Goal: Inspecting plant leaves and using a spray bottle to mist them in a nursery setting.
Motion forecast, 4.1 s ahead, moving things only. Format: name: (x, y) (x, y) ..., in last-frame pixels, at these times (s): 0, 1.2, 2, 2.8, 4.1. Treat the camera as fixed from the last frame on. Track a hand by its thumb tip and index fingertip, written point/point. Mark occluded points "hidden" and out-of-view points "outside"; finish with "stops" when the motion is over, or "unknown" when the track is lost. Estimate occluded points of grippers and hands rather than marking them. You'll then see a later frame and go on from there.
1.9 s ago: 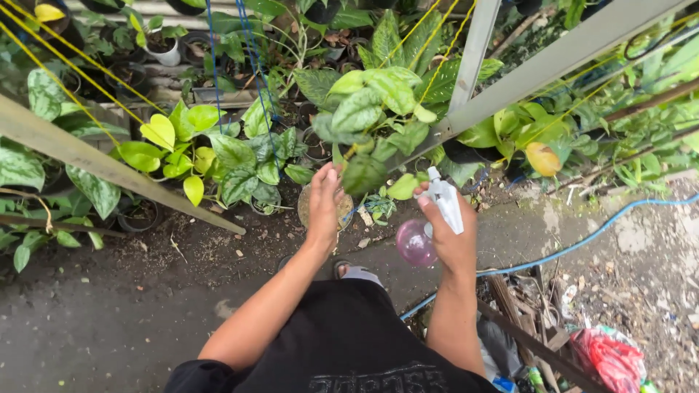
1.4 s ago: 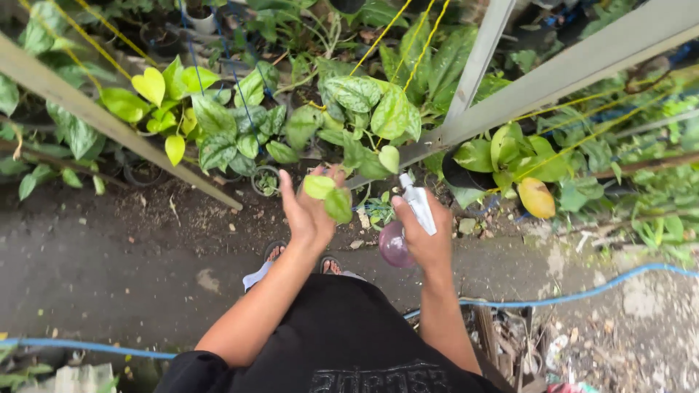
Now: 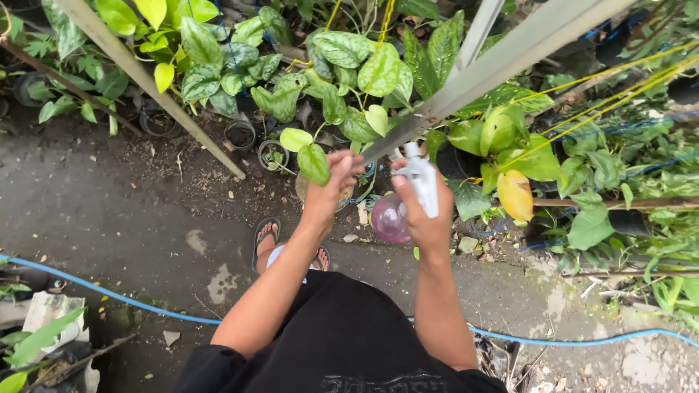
pink spray bottle with white trigger: (403, 202) (402, 198) (399, 216) (344, 202) (515, 265)
lime pothos with a yellow leaf in black hanging pot: (491, 151) (491, 151) (491, 151) (491, 151) (518, 148)
left hand: (351, 157)/(354, 152) (374, 170)/(374, 164) (303, 146)/(308, 134) (280, 160)/(303, 145) (503, 191)/(499, 158)
right hand: (394, 181)/(398, 165) (386, 171)/(400, 162) (383, 197)/(389, 180) (318, 179)/(325, 166) (494, 247)/(503, 236)

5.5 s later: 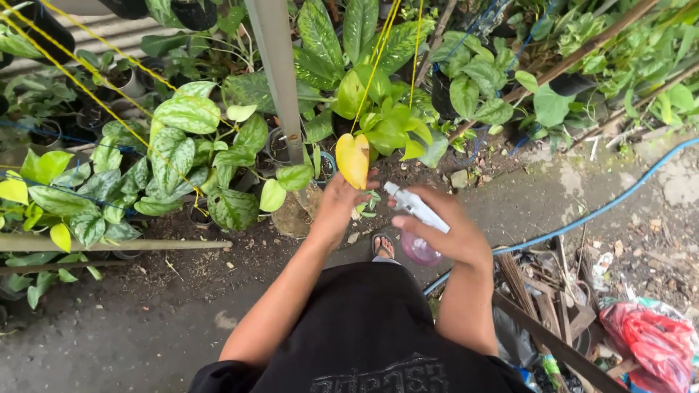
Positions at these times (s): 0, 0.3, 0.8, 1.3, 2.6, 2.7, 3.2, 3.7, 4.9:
pink spray bottle with white trigger: (421, 227) (436, 207) (413, 194) (413, 215) (510, 188) (515, 184) (507, 173) (499, 184) (510, 178)
lime pothos with a yellow leaf in black hanging pot: (377, 120) (365, 112) (354, 109) (375, 120) (367, 118) stops
left hand: (361, 180)/(364, 167) (363, 175)/(340, 146) (361, 171)/(336, 142) (364, 182)/(343, 154) (478, 127)/(467, 120) (474, 126)/(464, 118) (463, 107)/(455, 101) (464, 133)/(454, 118) (443, 109)/(419, 99)
right hand: (394, 222)/(395, 200) (411, 200)/(412, 179) (398, 171)/(404, 168) (400, 192)/(404, 192) (492, 173)/(500, 159) (496, 169)/(504, 155) (493, 158)/(496, 143) (487, 164)/(487, 169) (490, 165)/(492, 157)

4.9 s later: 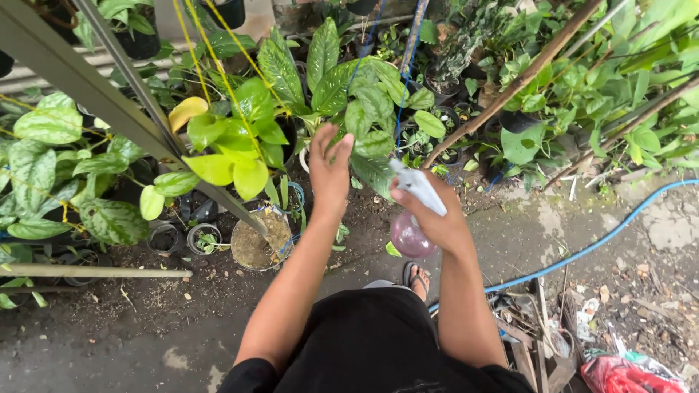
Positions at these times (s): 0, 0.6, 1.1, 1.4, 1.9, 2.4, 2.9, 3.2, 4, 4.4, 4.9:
pink spray bottle with white trigger: (416, 212) (411, 200) (433, 171) (421, 176) (452, 170) (519, 159) (488, 155) (506, 152) (468, 140) (458, 147) (453, 153)
green pothos in pot with blue strings: (377, 107) (378, 108) (372, 107) (382, 103) (396, 100) (419, 89) (409, 84) (404, 81) (396, 77) (391, 87) (398, 80)
left hand: (348, 137)/(331, 127) (355, 145)/(344, 141) (365, 117)/(356, 103) (367, 100)/(362, 85) (363, 152)/(359, 146) (440, 103)/(438, 111) (437, 127)/(428, 128) (419, 140)/(417, 142) (392, 148)/(384, 148) (362, 141)/(350, 146) (378, 141)/(363, 140)
right hand: (392, 196)/(399, 188) (398, 176)/(404, 163) (424, 141)/(426, 136) (408, 160)/(418, 160) (446, 145)/(448, 152) (491, 163)/(484, 147) (459, 145)/(466, 144) (490, 134)/(487, 128) (450, 122)/(448, 121) (439, 126)/(440, 131) (434, 148)/(428, 137)

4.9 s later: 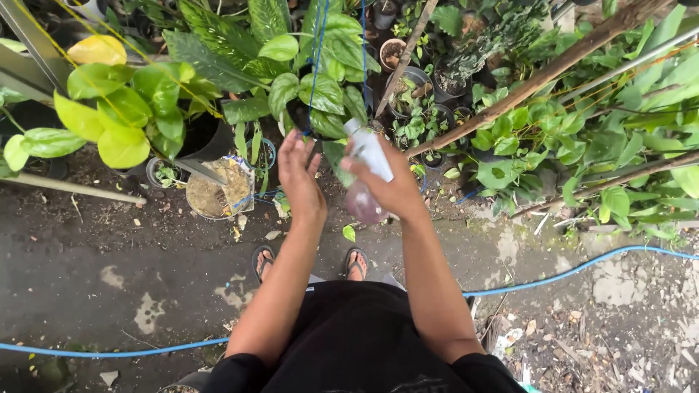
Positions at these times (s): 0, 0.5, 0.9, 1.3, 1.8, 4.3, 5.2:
pink spray bottle with white trigger: (368, 177) (376, 151) (362, 207) (349, 208) (343, 188) (548, 81) (468, 135)
green pothos in pot with blue strings: (317, 87) (320, 88) (311, 92) (306, 88) (312, 92) (318, 110) (318, 110)
small-leaved plant in pot with orange strings: (508, 133) (508, 133) (508, 133) (508, 133) (508, 133) (540, 173) (410, 140)
left hand: (300, 140)/(295, 132) (310, 146)/(302, 136) (292, 147)/(301, 147) (291, 145)/(294, 140) (273, 150)/(282, 138) (563, 129)/(549, 12) (474, 166)/(480, 84)
right hand: (348, 166)/(350, 152) (362, 123)/(364, 128) (333, 196)/(339, 179) (314, 198)/(331, 199) (332, 165)/(333, 169) outside outside

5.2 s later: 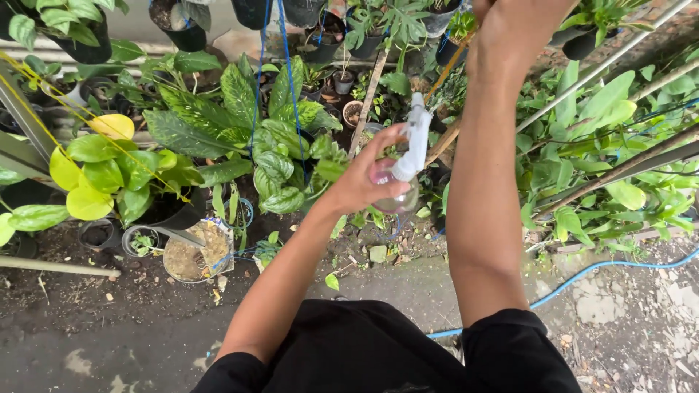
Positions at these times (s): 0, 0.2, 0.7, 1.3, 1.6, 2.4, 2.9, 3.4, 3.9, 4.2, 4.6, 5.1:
pink spray bottle with white trigger: (402, 164) (393, 153) (369, 156) (392, 245) (368, 240) (396, 252) (400, 239) (384, 224) (388, 232) (417, 219) (433, 219) (423, 226)
small-leaved plant in pot with orange strings: (360, 175) (357, 174) (377, 184) (368, 175) (363, 176) (378, 183) (367, 184) (368, 171) (370, 180) (365, 188) (368, 160) (371, 167)
left hand: (410, 188)/(405, 124) (402, 178)/(390, 117) (380, 182)/(362, 116) (342, 193)/(327, 197) (333, 192)/(325, 187) (347, 205)/(341, 203) (322, 185)/(307, 190) (325, 192)/(322, 187) (323, 185)/(313, 182) (320, 219)/(329, 221) (323, 202)/(331, 197) (367, 188)/(353, 199)
right hand: outside outside (436, 87)/(434, 81) (380, 238)/(379, 220) (351, 237)/(355, 219) (372, 254)/(370, 243) (381, 232)/(381, 224) (367, 221)/(367, 207) (372, 219)/(380, 224) (405, 209)/(404, 202) (420, 206)/(419, 199) (404, 219)/(408, 209)

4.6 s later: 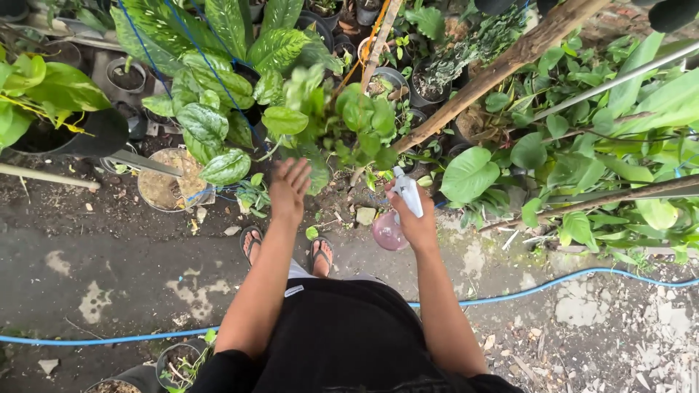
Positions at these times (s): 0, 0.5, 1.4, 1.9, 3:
pink spray bottle with white trigger: (398, 213) (385, 219) (351, 241) (340, 227) (370, 222)
small-leaved plant in pot with orange strings: (344, 122) (340, 133) stops
left hand: (279, 164)/(293, 159) (326, 160)/(316, 166) (280, 159)/(286, 168) (300, 168)/(293, 163) (315, 173)/(313, 174)
right hand: (386, 194)/(388, 186) (363, 206)/(373, 194) (326, 243)/(326, 225) (319, 222)/(322, 206) (351, 208)/(354, 199)

